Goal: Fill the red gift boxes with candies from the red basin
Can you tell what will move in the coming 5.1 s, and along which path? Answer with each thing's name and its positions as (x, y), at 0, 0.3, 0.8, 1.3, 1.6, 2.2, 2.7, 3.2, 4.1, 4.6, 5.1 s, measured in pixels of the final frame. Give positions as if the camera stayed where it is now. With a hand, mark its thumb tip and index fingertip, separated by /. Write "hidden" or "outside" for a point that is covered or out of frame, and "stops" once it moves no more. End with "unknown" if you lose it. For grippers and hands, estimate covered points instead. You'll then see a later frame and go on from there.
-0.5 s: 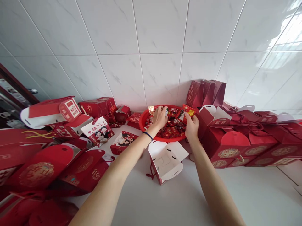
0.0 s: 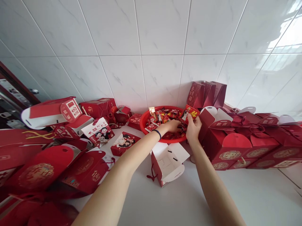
handful of candies with a red and yellow packet: (190, 114) (190, 114) (187, 115) (184, 116) (184, 116) (191, 116) (190, 115) (188, 114) (182, 114) (184, 113) (185, 113)
right hand: (189, 114)/(187, 114) (189, 115)/(187, 113) (183, 115)/(182, 113) (178, 118)/(181, 114) (178, 118)/(181, 114) (183, 116)/(187, 113) (183, 115)/(187, 113) (182, 115)/(184, 113) (177, 117)/(178, 114) (180, 114)/(181, 111) (178, 116)/(180, 110)

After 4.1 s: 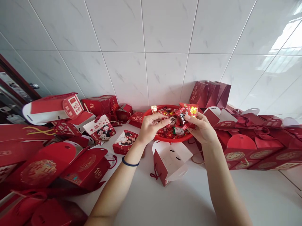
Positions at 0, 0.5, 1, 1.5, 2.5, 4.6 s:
small red gift box with white interior: (170, 162) (170, 162) (170, 162) (170, 162) (170, 165) (171, 169)
handful of candies with a red and yellow packet: (188, 113) (190, 112) (192, 112) (191, 114) (177, 134) (170, 172)
left hand: (171, 121)/(170, 119) (172, 120)/(171, 118) (170, 117)/(156, 128) (169, 119)/(168, 121) (161, 149)/(156, 153) (155, 159)/(166, 150)
right hand: (184, 116)/(183, 113) (186, 113)/(186, 110) (185, 116)/(186, 109) (184, 120)/(185, 112) (172, 145)/(176, 140) (174, 160)/(162, 157)

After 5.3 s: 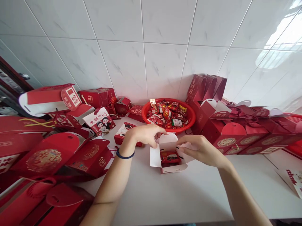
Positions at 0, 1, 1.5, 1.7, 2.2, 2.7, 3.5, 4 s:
left hand: (155, 147)/(166, 136) (158, 159)/(168, 136) (166, 154)/(166, 133) (165, 154)/(167, 136) (164, 154)/(168, 136) (164, 153)/(168, 136) (168, 153)/(169, 144) (166, 152)/(167, 151)
right hand: (179, 149)/(175, 147) (186, 159)/(187, 144) (184, 161)/(176, 156) (183, 161)/(175, 158) (184, 161)/(176, 160) (184, 161)/(175, 159) (183, 170)/(176, 159) (183, 159)/(180, 146)

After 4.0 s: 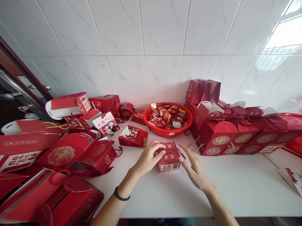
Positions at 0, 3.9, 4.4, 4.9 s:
left hand: (164, 150)/(166, 149) (114, 112)/(115, 107) unknown
right hand: (180, 156)/(178, 145) (221, 144)/(220, 150) (194, 145)/(192, 150) (191, 143)/(188, 140)

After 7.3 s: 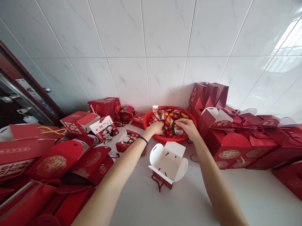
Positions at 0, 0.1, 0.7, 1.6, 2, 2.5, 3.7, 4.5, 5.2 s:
handful of small red-wrapped candies: hidden hidden hidden (177, 124) (178, 121) (178, 120) (183, 119) stops
left hand: (164, 137)/(164, 131) (163, 136)/(164, 132) (164, 136)/(168, 132) (172, 123)/(172, 122) (173, 124)/(170, 125) (174, 128)/(173, 128) (170, 125)/(169, 123) (159, 123)/(163, 123) (162, 134)/(157, 131)
right hand: (174, 122)/(174, 123) (174, 122)/(175, 123) (173, 122)/(174, 123) (171, 124)/(171, 122) (174, 123)/(176, 120) (175, 120)/(177, 119) (180, 116)/(182, 115) (182, 115)/(182, 114) (180, 117)/(181, 118)

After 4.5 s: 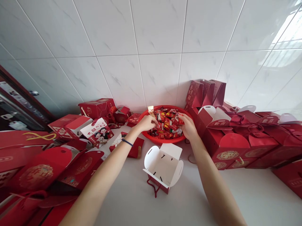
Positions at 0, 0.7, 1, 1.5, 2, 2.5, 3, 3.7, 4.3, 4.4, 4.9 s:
left hand: (154, 124)/(159, 124) (157, 136)/(152, 133) (170, 127)/(156, 126) (172, 124)/(161, 127) (177, 122)/(173, 127) (151, 125)/(155, 121) (155, 125)/(152, 126) (157, 124)/(160, 118) (159, 122)/(161, 119) (159, 125)/(160, 123) (157, 115)/(156, 119)
right hand: (177, 115)/(177, 114) (175, 117)/(176, 118) (172, 120)/(174, 120) (172, 119)/(174, 118) (174, 118)/(175, 118) stops

